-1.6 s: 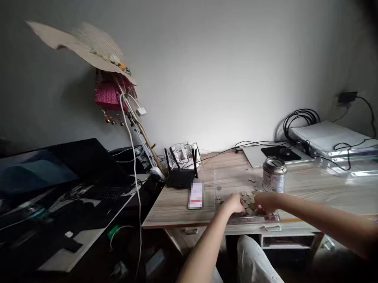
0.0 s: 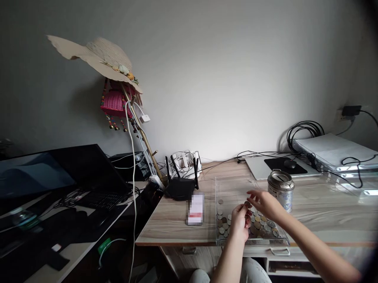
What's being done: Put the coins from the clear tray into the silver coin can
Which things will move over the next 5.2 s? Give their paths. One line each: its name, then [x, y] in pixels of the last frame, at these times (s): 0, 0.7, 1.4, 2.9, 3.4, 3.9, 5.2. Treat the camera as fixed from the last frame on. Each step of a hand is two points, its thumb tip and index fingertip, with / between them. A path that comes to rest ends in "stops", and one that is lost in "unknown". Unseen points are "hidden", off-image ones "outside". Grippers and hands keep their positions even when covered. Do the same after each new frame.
handful of coins: [247, 208] [245, 214] [245, 218] hidden hidden hidden hidden
left hand: [248, 204]/[249, 208] [245, 209]/[241, 203] [240, 202]/[251, 205] [243, 204]/[250, 202] [227, 205]/[229, 204] [226, 207]/[227, 204] [231, 220]/[233, 215]
right hand: [252, 196]/[250, 196] [280, 175]/[281, 175] [256, 189]/[253, 187] [277, 174]/[283, 177] unknown

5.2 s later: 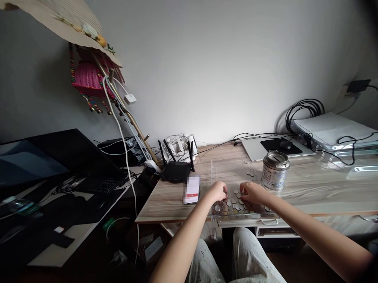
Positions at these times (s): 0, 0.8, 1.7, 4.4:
left hand: [226, 199]/[227, 195] [231, 185]/[231, 185] [240, 187]/[241, 185] [236, 212]/[233, 204]
right hand: [242, 197]/[242, 192] [273, 153]/[273, 149] [277, 155]/[280, 156] [250, 212]/[246, 210]

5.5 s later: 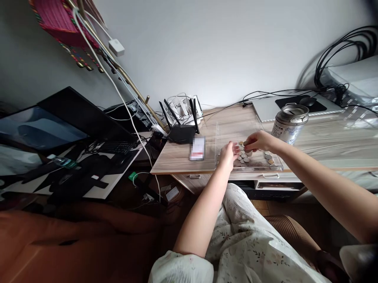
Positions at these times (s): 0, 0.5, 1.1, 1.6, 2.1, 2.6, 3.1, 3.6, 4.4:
handful of coins: [235, 150] [227, 153] [230, 150] [241, 145] [240, 145] [241, 144] [239, 148] [239, 145] [240, 151]
left hand: [233, 143]/[239, 146] [226, 146]/[228, 146] [228, 147]/[229, 145] [242, 136]/[243, 143] [239, 139]/[243, 145] [245, 142]/[246, 145] [241, 146]/[243, 143] [243, 140]/[245, 144] [241, 149]/[241, 142]
right hand: [243, 151]/[243, 150] [239, 227]/[237, 231] [263, 166]/[257, 165] [288, 107]/[289, 106] [252, 126]/[251, 129] [291, 103]/[290, 103] [254, 131]/[250, 131] [291, 107]/[291, 104] [293, 105]/[293, 108]

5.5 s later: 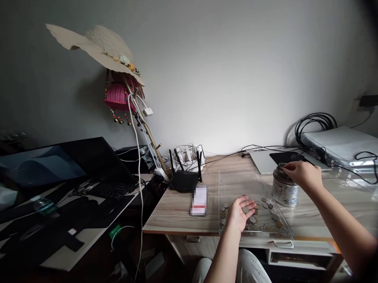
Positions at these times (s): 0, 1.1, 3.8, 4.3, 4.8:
left hand: [242, 198]/[247, 197] [241, 197]/[245, 196] [249, 231]/[251, 228] [246, 232]/[250, 232] [241, 199]/[242, 199]

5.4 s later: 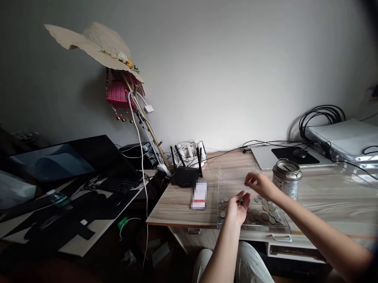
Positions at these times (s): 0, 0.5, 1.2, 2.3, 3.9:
right hand: [249, 182]/[248, 183] [281, 164]/[285, 167] [250, 195]/[249, 195] [250, 200]/[246, 198] unknown

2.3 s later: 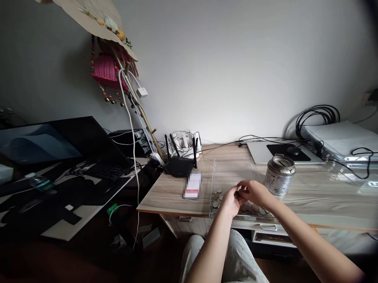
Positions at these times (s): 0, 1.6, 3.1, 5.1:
left hand: [239, 186]/[241, 185] [240, 190]/[241, 184] [236, 184]/[240, 183] [229, 182]/[239, 182]

